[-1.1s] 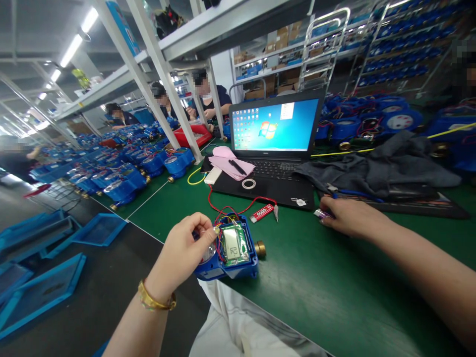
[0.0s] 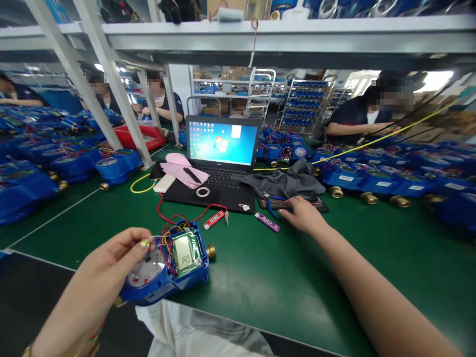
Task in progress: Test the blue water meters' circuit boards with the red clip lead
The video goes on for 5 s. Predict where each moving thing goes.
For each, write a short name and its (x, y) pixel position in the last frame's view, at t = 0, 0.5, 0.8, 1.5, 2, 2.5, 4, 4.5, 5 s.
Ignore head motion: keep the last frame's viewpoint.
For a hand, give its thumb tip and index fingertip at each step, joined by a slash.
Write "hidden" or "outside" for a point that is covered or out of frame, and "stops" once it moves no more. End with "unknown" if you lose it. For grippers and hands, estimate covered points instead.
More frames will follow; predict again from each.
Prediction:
blue water meter body: (167, 271) (165, 280) (167, 280) (160, 285) (165, 280) (167, 280) (175, 279) (180, 273) (177, 273)
LCD circuit board in blue holder: (186, 252) (186, 252) (186, 252) (186, 252) (186, 252) (188, 256) hidden (219, 216) (220, 218)
blue-handled cutting pliers: (274, 206) (259, 219) (234, 240) (193, 266) (209, 241) (249, 251) stops
left hand: (153, 240)/(151, 241) (155, 245)/(156, 249) (156, 245)/(158, 247) (155, 244)/(157, 248) (153, 245)/(154, 248) (154, 247)/(156, 242) (168, 252)/(179, 249) (181, 243)/(179, 250) (169, 241)/(172, 245)

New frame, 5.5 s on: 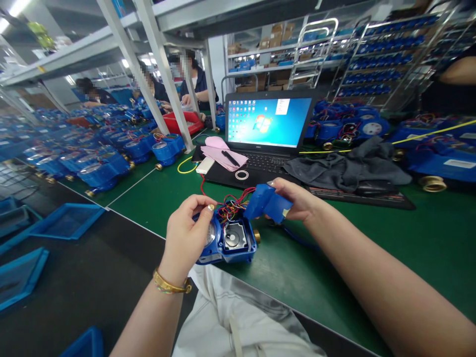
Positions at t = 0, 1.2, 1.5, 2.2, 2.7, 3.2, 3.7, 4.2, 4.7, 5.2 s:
blue water meter body: (225, 242) (226, 248) (229, 251) (221, 247) stops
LCD circuit board in blue holder: (268, 203) (263, 213) (250, 214) (241, 210) (227, 220) (227, 228) (237, 211) (235, 213) stops
left hand: (211, 208)/(215, 207) (221, 216)/(227, 219) (224, 217)/(228, 217) (201, 210)/(206, 213) (189, 217)/(197, 214) (190, 224)/(198, 218) (190, 227)/(193, 218) (177, 212)/(175, 208) (186, 220)/(193, 213) (188, 207)/(191, 213)
right hand: (264, 186)/(262, 195) (262, 206)/(252, 201) (260, 215)/(251, 199) (244, 207)/(240, 196) (235, 227)/(233, 203) (243, 241)/(235, 210) (246, 214)/(243, 201) (243, 216)/(241, 201) stops

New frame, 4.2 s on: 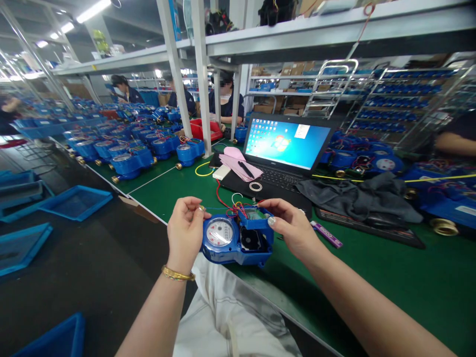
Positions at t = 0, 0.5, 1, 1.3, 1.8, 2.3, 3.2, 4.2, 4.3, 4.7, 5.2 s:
LCD circuit board in blue holder: (254, 217) (254, 218) (254, 218) (250, 220) (253, 228) (254, 232) stops
left hand: (202, 207)/(200, 203) (210, 214)/(216, 210) (213, 204)/(214, 210) (215, 204)/(215, 210) (246, 234)/(238, 200) (246, 251)/(244, 213) (245, 253)/(246, 213) (265, 229)/(265, 229) (263, 223)/(264, 232) (239, 217)/(241, 235) (251, 210)/(259, 192)
right hand: (264, 220)/(260, 208) (263, 222)/(258, 208) (263, 222)/(258, 208) (262, 230)/(256, 209) (268, 242)/(261, 219) (309, 215)/(300, 212) (278, 209)/(273, 211) (274, 218)/(272, 212) (275, 218)/(272, 211) (279, 210)/(276, 206) (283, 207)/(272, 207)

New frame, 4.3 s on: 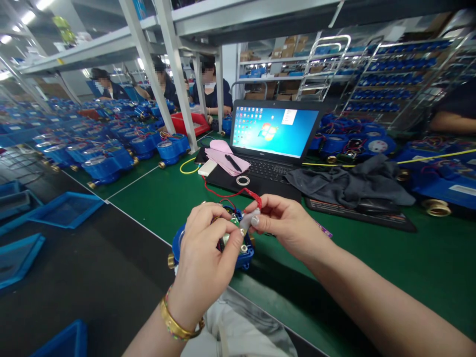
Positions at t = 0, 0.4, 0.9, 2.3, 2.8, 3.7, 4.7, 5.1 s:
purple lighter: (326, 231) (326, 231) (326, 231) (301, 196) (294, 211) (290, 213) (290, 215) (314, 188)
red clip lead: (251, 217) (255, 210) (254, 212) (267, 190) (273, 199) stops
left hand: (237, 229)/(239, 237) (207, 225)/(212, 245) (222, 214)/(230, 193) (275, 193)/(262, 208) (276, 201)/(256, 212) stops
right hand: (246, 224)/(248, 213) (253, 213)/(253, 206) (256, 211)/(250, 208) (293, 203)/(299, 210) (277, 216)/(291, 219) (276, 217)/(287, 221) (271, 221)/(284, 224) (303, 190)/(310, 192)

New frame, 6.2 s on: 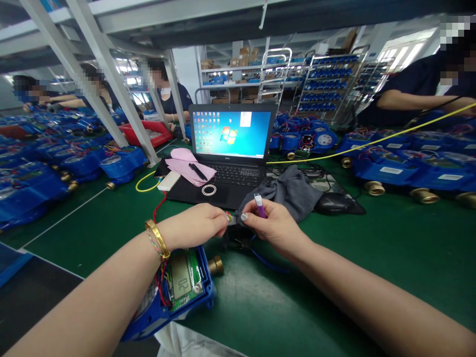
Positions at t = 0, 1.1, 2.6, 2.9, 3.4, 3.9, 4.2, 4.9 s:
blue water meter body: (170, 293) (170, 293) (171, 305) (163, 306) (167, 310) (167, 308) (167, 307) (165, 301)
LCD circuit board in blue holder: (184, 274) (184, 274) (192, 286) (186, 283) (186, 284) (188, 281) (187, 281) (184, 279)
purple lighter: (260, 206) (284, 186) (294, 213) stops
red clip lead: (231, 218) (229, 214) (192, 272) (189, 288) (191, 297) (192, 298) (192, 299) (186, 298)
left hand: (232, 221)/(219, 237) (235, 215)/(219, 234) (207, 324)/(168, 251) (214, 336)/(168, 251) (215, 324)/(170, 255) (215, 323)/(169, 255) (214, 323)/(170, 255) (206, 306)/(168, 252)
right hand: (238, 215)/(245, 216) (268, 190)/(271, 197) (184, 298)/(188, 283) (181, 303)/(180, 304) (188, 306)/(184, 309) (187, 305)/(185, 308) (186, 306)/(185, 309) (179, 303)/(178, 314)

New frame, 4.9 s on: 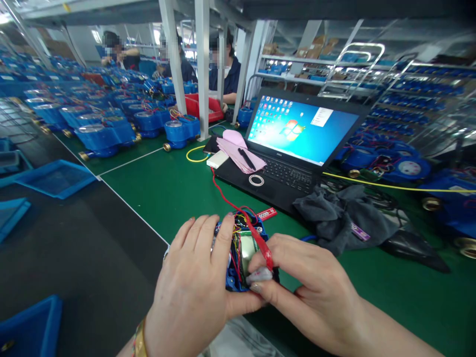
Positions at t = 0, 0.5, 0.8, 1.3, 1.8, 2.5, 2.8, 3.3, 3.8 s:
blue water meter body: (233, 264) (232, 266) (232, 267) (232, 265) (232, 267) (231, 267) (229, 263) (228, 260) (225, 258)
LCD circuit board in blue holder: (249, 252) (246, 251) (246, 251) (248, 251) (248, 251) (245, 250) (242, 249) (239, 245) (236, 244)
red clip lead: (263, 272) (261, 272) (262, 272) (262, 270) (263, 270) (260, 270) (258, 269) (255, 265) (253, 264)
left hand: (265, 285)/(234, 221) (260, 288)/(234, 222) (260, 285)/(234, 222) (266, 288)/(235, 221) (265, 288)/(234, 221) (255, 284)/(233, 222) (247, 280)/(232, 222) (244, 279)/(227, 219) (215, 245)/(224, 217)
right hand: (254, 272)/(254, 282) (255, 272)/(255, 284) (253, 272)/(254, 282) (254, 272)/(254, 280) (255, 273)/(254, 281) (253, 272)/(253, 283) (251, 272)/(253, 282) (246, 268)/(252, 278) (245, 270)/(251, 280)

